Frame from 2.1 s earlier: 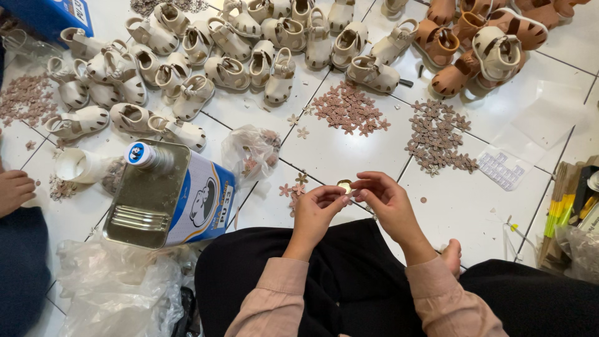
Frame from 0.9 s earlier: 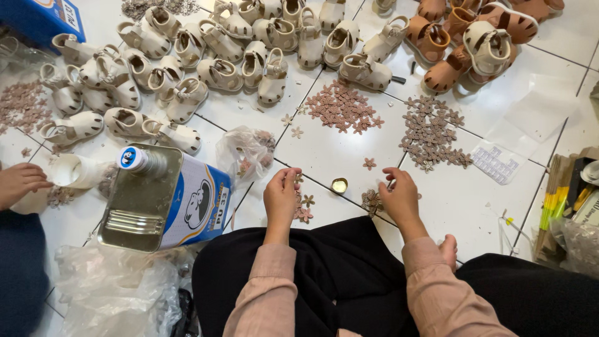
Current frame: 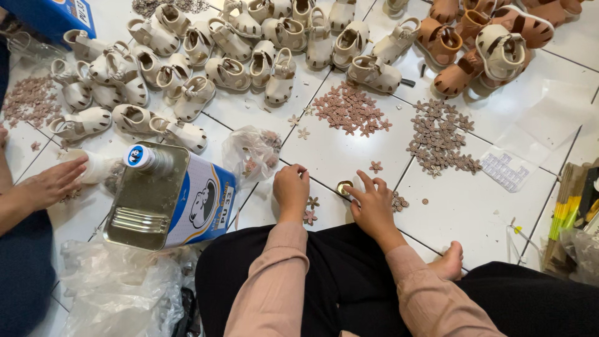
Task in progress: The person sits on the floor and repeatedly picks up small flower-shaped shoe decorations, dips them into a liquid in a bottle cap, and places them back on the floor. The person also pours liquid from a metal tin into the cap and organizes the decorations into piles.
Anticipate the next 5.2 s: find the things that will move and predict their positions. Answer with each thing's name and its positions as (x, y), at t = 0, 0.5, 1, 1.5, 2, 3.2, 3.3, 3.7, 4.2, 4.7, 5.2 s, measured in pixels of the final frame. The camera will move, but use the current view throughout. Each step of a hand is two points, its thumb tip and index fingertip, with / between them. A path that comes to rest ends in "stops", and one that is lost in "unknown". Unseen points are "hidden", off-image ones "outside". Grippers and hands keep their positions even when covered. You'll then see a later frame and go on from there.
pink flower decoration: hidden (301, 171) (305, 192) (325, 187) (340, 185) (336, 185) (336, 184) (334, 185) stops
left hand: (307, 169)/(304, 168) (311, 163)/(312, 157) (300, 194)/(304, 186) (320, 191)/(323, 185) (334, 188)/(333, 175) (328, 188)/(327, 176) stops
right hand: (354, 202)/(344, 188) (357, 202)/(344, 188) (362, 199)/(347, 185) (362, 203)/(346, 185) (373, 202)/(356, 183) (360, 208)/(331, 188) (360, 208)/(332, 188) (359, 208)/(331, 190) (361, 208)/(336, 188) (363, 204)/(345, 188) (397, 192)/(399, 175)

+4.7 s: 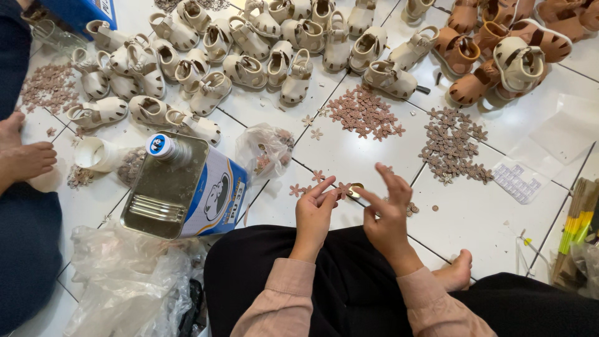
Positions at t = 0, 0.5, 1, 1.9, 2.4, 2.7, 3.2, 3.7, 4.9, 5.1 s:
pink flower decoration: (343, 189) (343, 191) (349, 194) (351, 195) (350, 196) (348, 196) (354, 201) (368, 171) stops
small brown flower decoration: hidden hidden (400, 191) (352, 193) (350, 195) (348, 195) (354, 201) (368, 171) stops
left hand: (334, 192)/(334, 179) (335, 193)/(334, 179) (342, 195)/(340, 181) (344, 195)/(343, 181) (348, 194)/(342, 179) (347, 193)/(340, 179) (353, 202)/(344, 183) (314, 185)/(315, 181) (347, 180)/(363, 171) (345, 181)/(363, 170)
right hand: (372, 207)/(355, 190) (405, 198)/(408, 182) (397, 194)/(406, 174) (363, 199)/(362, 183) (403, 197)/(397, 173) (400, 197)/(393, 172) (361, 200)/(364, 180) (399, 193)/(410, 178) (381, 195)/(370, 165) (381, 196)/(370, 165)

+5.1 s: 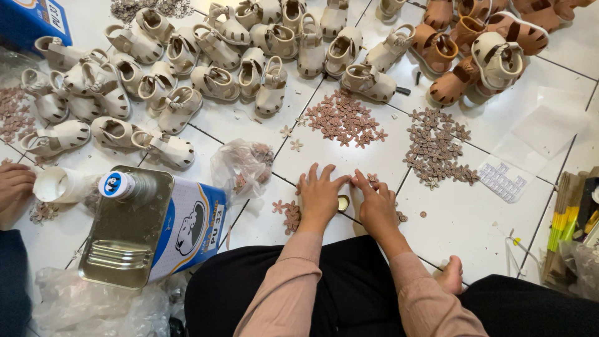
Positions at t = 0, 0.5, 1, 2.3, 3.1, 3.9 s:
pink flower decoration: hidden hidden hidden (300, 192) (320, 195) (329, 200)
left hand: (331, 188)/(349, 176) (320, 180)/(328, 164) (305, 186)/(303, 177) (299, 198)/(297, 189) (315, 201)/(309, 185) (322, 205)/(314, 187)
right hand: (368, 201)/(355, 170) (383, 198)/(380, 164) (360, 209)/(346, 192) (365, 210)/(345, 191) (382, 210)/(366, 187) (351, 228)/(331, 203)

